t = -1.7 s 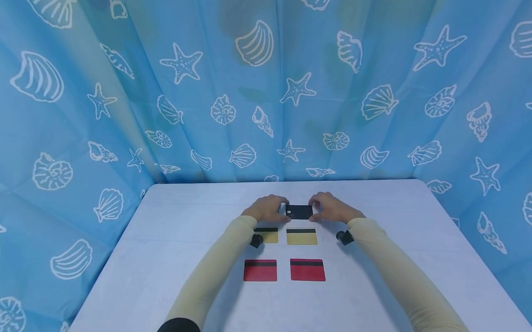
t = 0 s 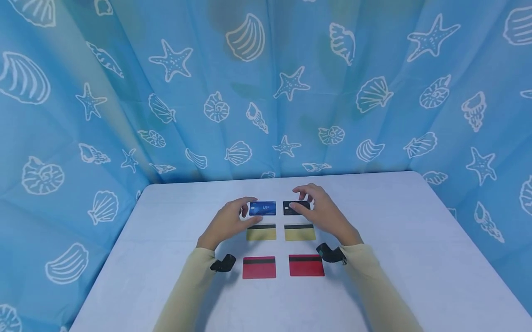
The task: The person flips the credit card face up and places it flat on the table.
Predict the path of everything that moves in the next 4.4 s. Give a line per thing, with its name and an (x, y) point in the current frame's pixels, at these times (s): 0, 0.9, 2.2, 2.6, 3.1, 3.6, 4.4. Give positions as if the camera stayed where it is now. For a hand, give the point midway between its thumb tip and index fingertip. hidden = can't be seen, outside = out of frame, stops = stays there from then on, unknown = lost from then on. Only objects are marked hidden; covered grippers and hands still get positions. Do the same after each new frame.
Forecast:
left hand: (264, 208) (259, 221) (255, 231) stops
right hand: (295, 197) (281, 212) (277, 229) stops

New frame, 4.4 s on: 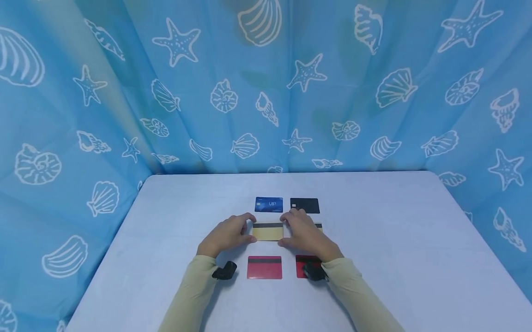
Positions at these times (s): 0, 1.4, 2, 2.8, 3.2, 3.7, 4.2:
left hand: (261, 229) (262, 230) (263, 231) (263, 229) (268, 225) (275, 225) (281, 224)

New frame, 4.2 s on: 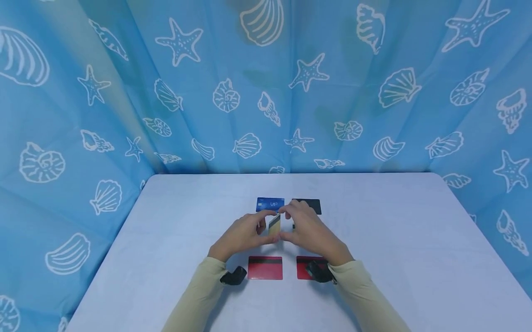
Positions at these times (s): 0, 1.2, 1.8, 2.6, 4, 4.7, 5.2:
gold credit card: (275, 225) (273, 227) (274, 225) (274, 226) (267, 237) stops
left hand: (282, 224) (281, 221) (278, 217) (268, 221) (266, 228) stops

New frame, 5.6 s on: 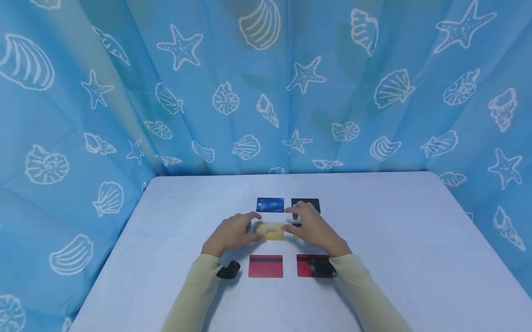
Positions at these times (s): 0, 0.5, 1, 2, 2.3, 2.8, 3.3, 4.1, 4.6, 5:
gold credit card: (297, 229) (297, 229) (297, 229) (297, 229) (310, 239) (309, 240) (307, 235) (309, 237) (313, 235) (312, 233)
left hand: (267, 227) (278, 219) (293, 223) (300, 229) (300, 230) (301, 230) (301, 228) (301, 229) (305, 226) (309, 225)
right hand: (286, 219) (307, 209) (318, 219) (320, 230) (320, 230) (321, 230) (319, 230) (321, 232) (322, 229) (321, 226)

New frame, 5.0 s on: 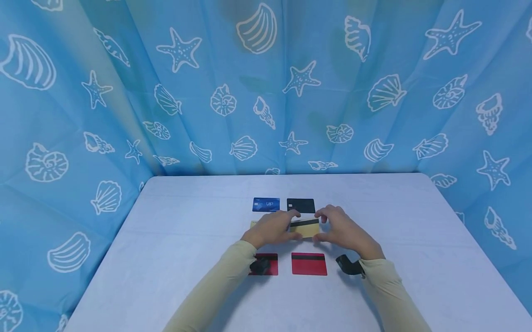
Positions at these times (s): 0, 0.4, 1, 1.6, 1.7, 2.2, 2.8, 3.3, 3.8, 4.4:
left hand: (304, 225) (310, 225) (315, 223) (314, 221) (314, 221) (315, 221) (315, 222) (317, 222) (314, 219) (310, 217)

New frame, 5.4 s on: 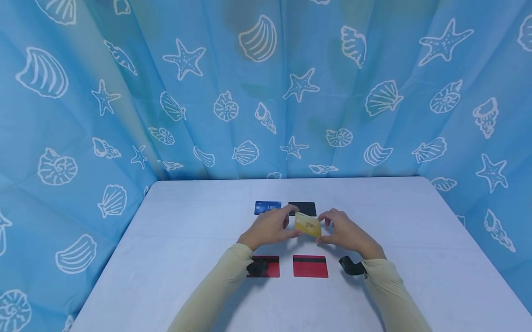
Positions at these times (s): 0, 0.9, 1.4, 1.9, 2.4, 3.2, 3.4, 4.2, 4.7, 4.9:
left hand: (303, 220) (299, 226) (297, 230) stops

